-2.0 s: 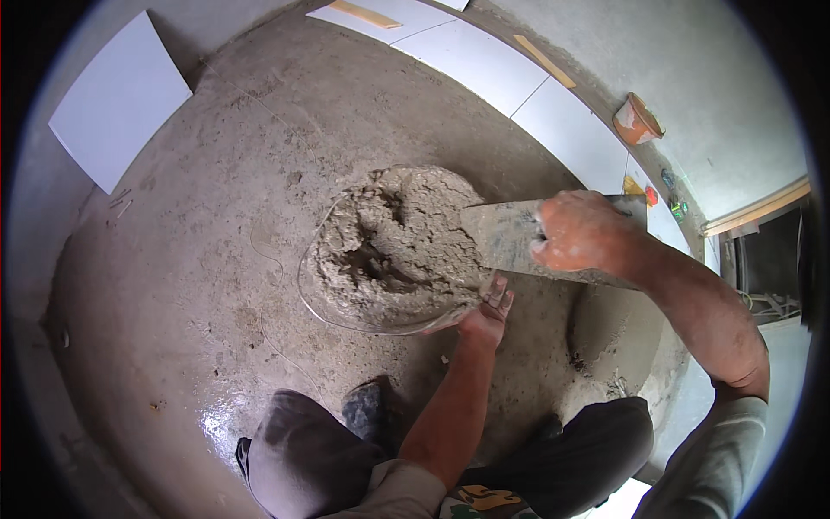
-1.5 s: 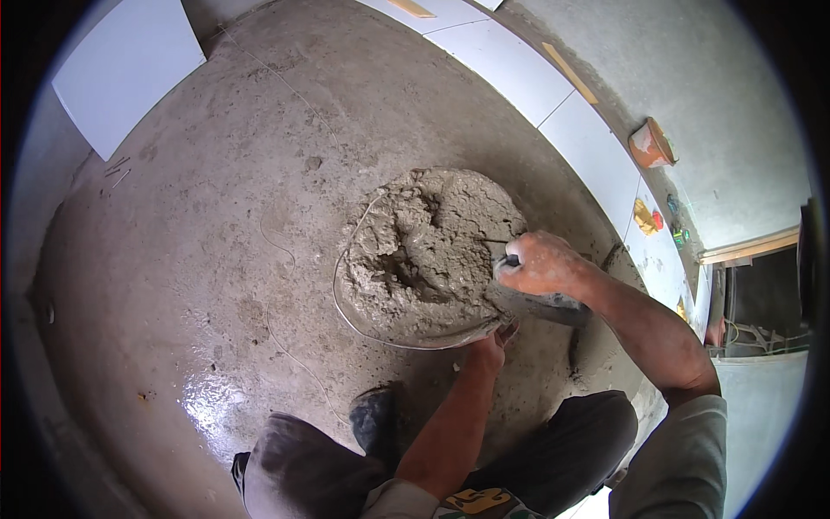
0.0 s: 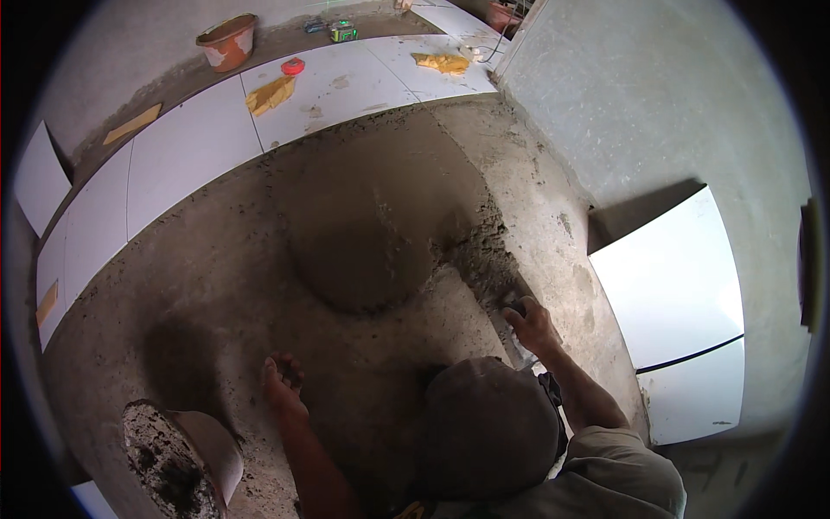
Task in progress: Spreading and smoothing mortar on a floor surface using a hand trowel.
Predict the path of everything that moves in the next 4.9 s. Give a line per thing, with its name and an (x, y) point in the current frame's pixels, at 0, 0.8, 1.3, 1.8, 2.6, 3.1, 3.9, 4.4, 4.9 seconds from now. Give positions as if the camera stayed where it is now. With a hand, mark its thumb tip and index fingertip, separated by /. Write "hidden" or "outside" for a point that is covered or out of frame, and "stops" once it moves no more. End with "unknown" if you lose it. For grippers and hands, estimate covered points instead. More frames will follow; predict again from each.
rectangular metal hand trowel: (506, 305) (541, 233) (479, 248) (507, 241) (466, 246) (407, 274) (379, 266) (393, 217) (430, 165)
left hand: (268, 361)/(277, 355) (300, 344)/(303, 343) (309, 353)/(314, 352) (334, 321)/(335, 322) (333, 318)/(334, 320) (317, 310)/(319, 311) (308, 317)/(310, 318) (312, 336)/(290, 332) (318, 334)/(296, 327)
right hand: (504, 312)/(515, 311) (530, 255)/(543, 248) (488, 235)/(496, 247) (513, 230)/(522, 241) (474, 234)/(481, 246) (420, 276)/(432, 284) (393, 261)/(405, 266) (402, 228)/(407, 214) (426, 169)/(441, 163)

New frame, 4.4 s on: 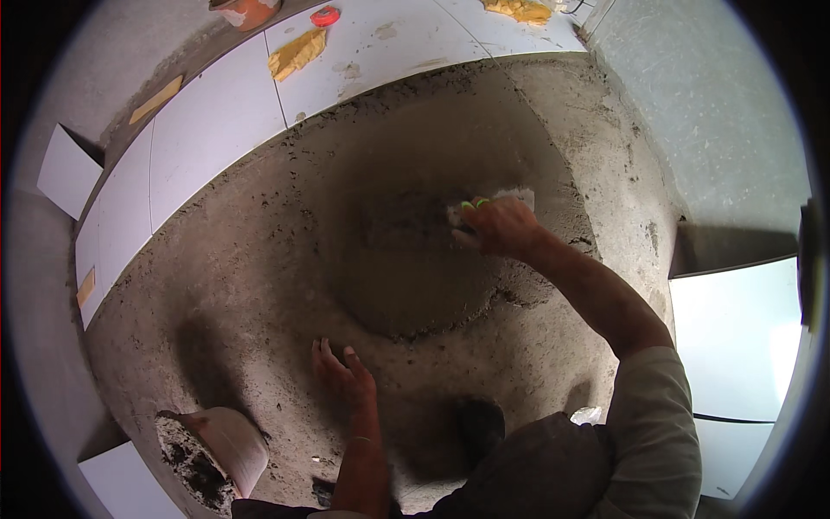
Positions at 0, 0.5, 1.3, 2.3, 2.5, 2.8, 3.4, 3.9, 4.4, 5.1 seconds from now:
rectangular metal hand trowel: (449, 219) (502, 149) (429, 130) (437, 174) (446, 124) (508, 114) (450, 145) (376, 162) (443, 130) (502, 116)
left hand: (344, 349)/(321, 341) (351, 349)/(327, 339) (328, 321)/(301, 315) stops
right hand: (459, 236)/(467, 216) (496, 155)/(516, 147) (443, 138)/(452, 121) (445, 188)/(463, 173) (446, 143)/(461, 130) (507, 120)/(527, 119) (460, 128)/(467, 148) (377, 162)/(399, 157) (441, 122)/(460, 121) (502, 103)/(520, 103)

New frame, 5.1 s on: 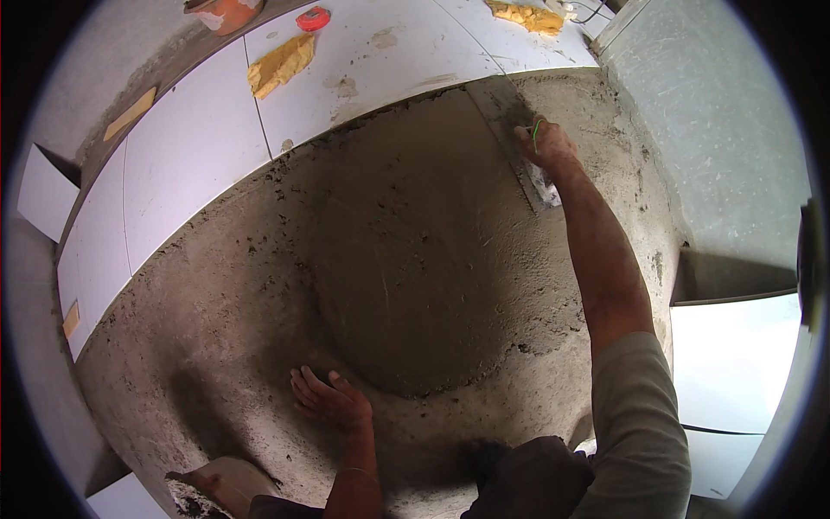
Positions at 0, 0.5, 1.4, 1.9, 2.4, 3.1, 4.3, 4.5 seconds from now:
rectangular metal hand trowel: (516, 143) (518, 144) (395, 195) (341, 251) (444, 348) (345, 200) (450, 217) (452, 213)
right hand: (518, 130)/(536, 128) (515, 128)/(533, 125) (387, 176)/(415, 174) (334, 246)/(360, 231) (466, 364)/(460, 348) (358, 206)/(363, 187) (451, 207)/(477, 210) (458, 198)/(470, 220)

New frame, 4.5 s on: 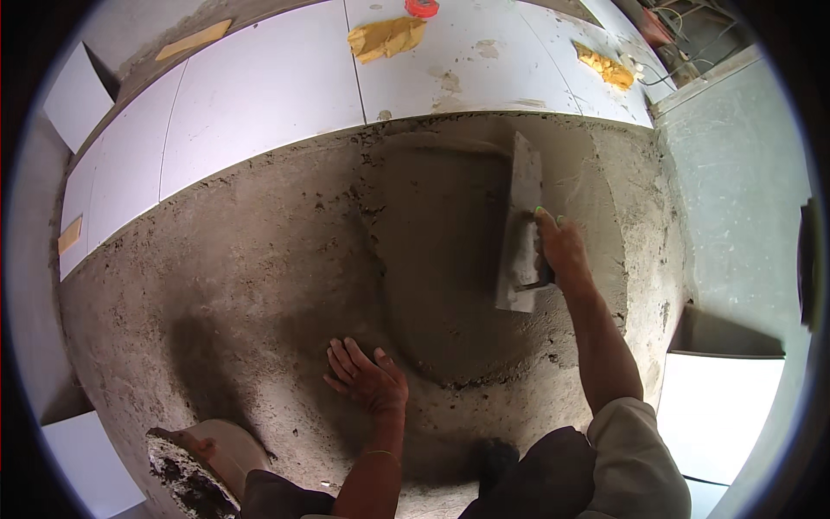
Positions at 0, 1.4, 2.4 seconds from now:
rectangular metal hand trowel: (521, 223) (421, 209) (492, 191)
right hand: (532, 212)/(533, 234) (414, 199)/(439, 203) (492, 172)/(507, 183)

